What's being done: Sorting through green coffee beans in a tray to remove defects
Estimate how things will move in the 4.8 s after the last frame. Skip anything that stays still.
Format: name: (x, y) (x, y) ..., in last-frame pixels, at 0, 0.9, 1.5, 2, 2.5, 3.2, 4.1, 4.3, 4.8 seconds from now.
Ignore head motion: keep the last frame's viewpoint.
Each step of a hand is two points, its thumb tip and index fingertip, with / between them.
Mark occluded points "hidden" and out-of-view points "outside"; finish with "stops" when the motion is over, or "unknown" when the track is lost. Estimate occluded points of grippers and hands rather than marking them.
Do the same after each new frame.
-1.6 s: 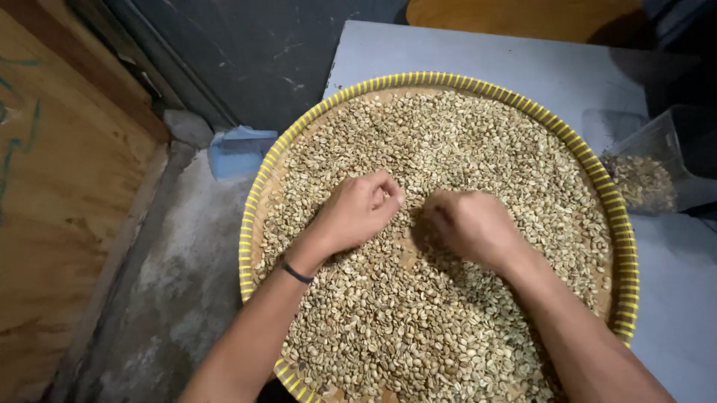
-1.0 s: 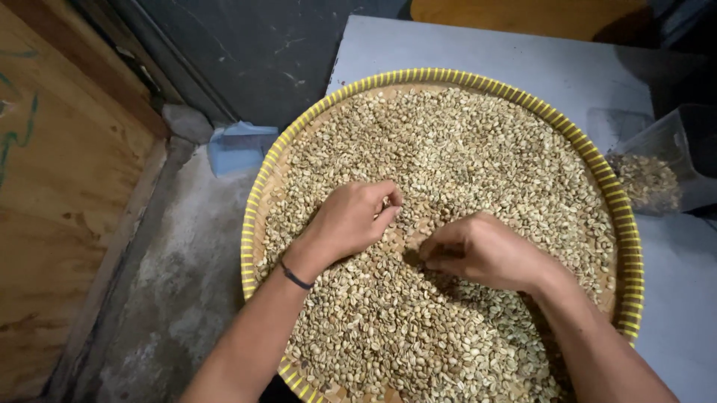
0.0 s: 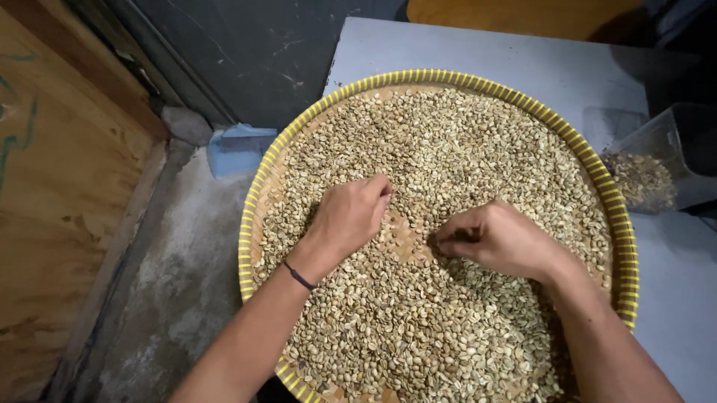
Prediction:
left hand: (386, 203)/(386, 198) (403, 228)/(401, 226) (401, 197)/(392, 193) (391, 180)/(397, 175) (380, 211)/(390, 213) (413, 207)/(416, 207) (386, 175)/(391, 183) (381, 222)/(385, 226) (374, 247)/(377, 248)
right hand: (447, 247)/(440, 248) (443, 255)/(444, 251) (483, 198)/(484, 197) (464, 213)/(443, 224) (449, 210)/(441, 202) (445, 216)/(438, 207) (434, 226)/(438, 232) (435, 212)/(439, 210) (446, 202)/(438, 189)

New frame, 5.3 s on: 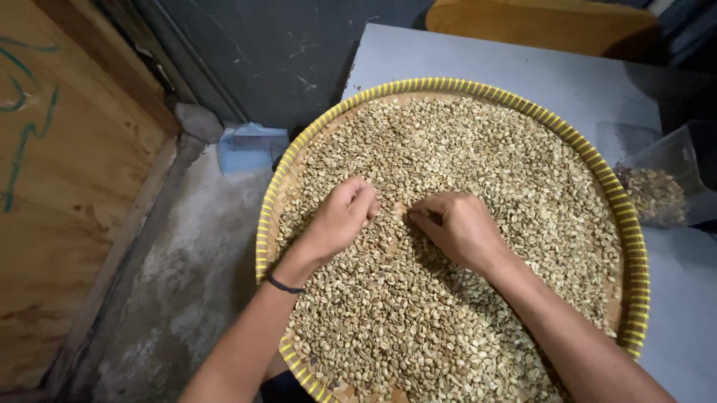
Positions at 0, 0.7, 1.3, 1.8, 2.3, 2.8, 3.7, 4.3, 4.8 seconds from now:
left hand: (371, 192)/(375, 207) (379, 194)/(382, 202) (399, 219)/(389, 214) (419, 191)/(416, 188) (405, 233)/(411, 228) (393, 210)/(395, 214) (411, 202)/(408, 208) (389, 153)/(384, 155) (400, 203)/(399, 208)
right hand: (419, 223)/(414, 215) (410, 237)/(405, 236) (463, 204)/(463, 195) (467, 219)/(462, 206) (455, 227)/(442, 223) (433, 240)/(429, 236) (445, 230)/(443, 218) (404, 239)/(398, 236) (452, 203)/(440, 206)

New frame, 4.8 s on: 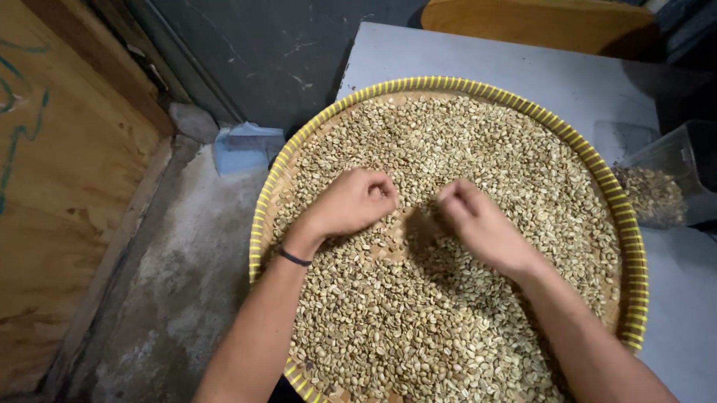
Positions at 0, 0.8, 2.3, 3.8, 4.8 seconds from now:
left hand: (395, 207)/(394, 212) (389, 174)/(397, 177) (357, 176)/(364, 188) (449, 171)/(452, 177) (548, 182)/(546, 154)
right hand: (447, 206)/(436, 209) (439, 244)/(428, 244) (418, 229)/(408, 221) (475, 185)/(462, 212) (554, 200)/(572, 232)

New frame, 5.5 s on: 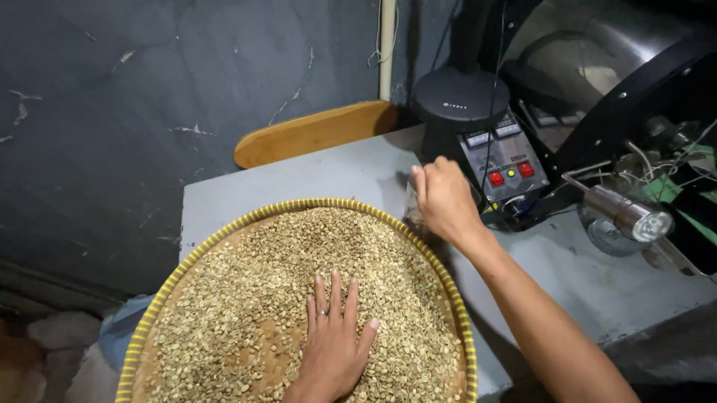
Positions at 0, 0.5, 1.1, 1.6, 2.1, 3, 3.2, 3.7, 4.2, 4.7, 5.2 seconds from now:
left hand: (374, 317)/(352, 277) (364, 321)/(348, 280) (263, 341)/(241, 299) (308, 388)/(281, 336) (287, 307)/(276, 272) (279, 338)/(285, 303) (279, 331)/(304, 290) (268, 337)/(268, 291) (281, 321)/(288, 309) (277, 310)/(283, 313) (290, 329)/(295, 323)
right hand: (415, 169)/(426, 191) (366, 256)/(367, 230) outside/(249, 342) (309, 369)/(288, 363) (289, 384)/(284, 324) (317, 290)/(306, 285) (335, 285)/(332, 282) (316, 307)/(305, 308) (335, 298)/(330, 291) (314, 340)/(309, 335) (331, 311)/(329, 304)

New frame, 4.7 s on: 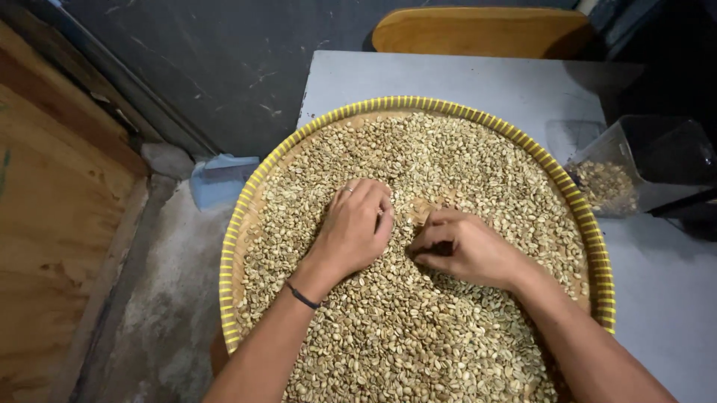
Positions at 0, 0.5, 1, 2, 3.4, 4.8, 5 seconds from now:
left hand: (387, 215)/(389, 220) (397, 239)/(401, 235) (412, 255)/(410, 255) (371, 197)/(384, 196) (386, 253)/(395, 251) (380, 233)/(380, 239) (385, 211)/(389, 216)
right hand: (418, 260)/(412, 253) (438, 240)/(438, 232) (456, 227)/(445, 237) (413, 235)/(408, 231) (425, 247)/(423, 249) (413, 249)/(405, 245) (412, 252)/(409, 251)

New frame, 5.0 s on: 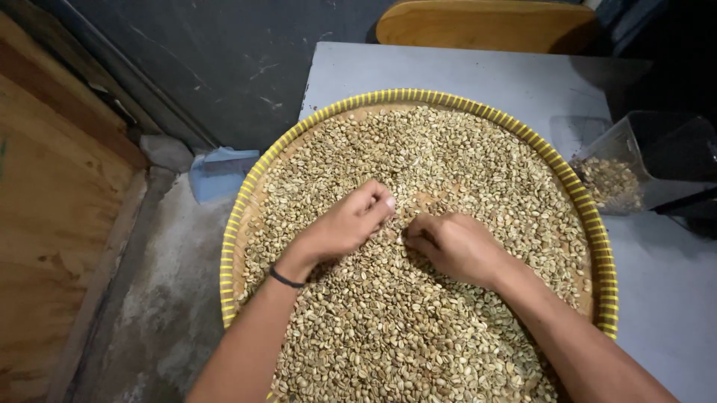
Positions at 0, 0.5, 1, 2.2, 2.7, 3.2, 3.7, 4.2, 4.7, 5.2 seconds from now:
left hand: (388, 204)/(392, 210) (386, 241)/(393, 239) (379, 239)/(380, 244) (379, 228)/(385, 222) (395, 230)/(400, 219) (395, 217)/(394, 225) (382, 199)/(385, 205) (387, 209)/(388, 214) (375, 189)/(379, 199) (389, 220)/(391, 222)
right hand: (415, 247)/(411, 245) (427, 230)/(420, 229) (408, 258)/(398, 258) (420, 233)/(408, 230) (440, 205)/(445, 209) (429, 223)/(416, 215) (418, 238)/(418, 231) (420, 223)/(417, 219) (410, 236)/(413, 230) (420, 223)/(417, 213)

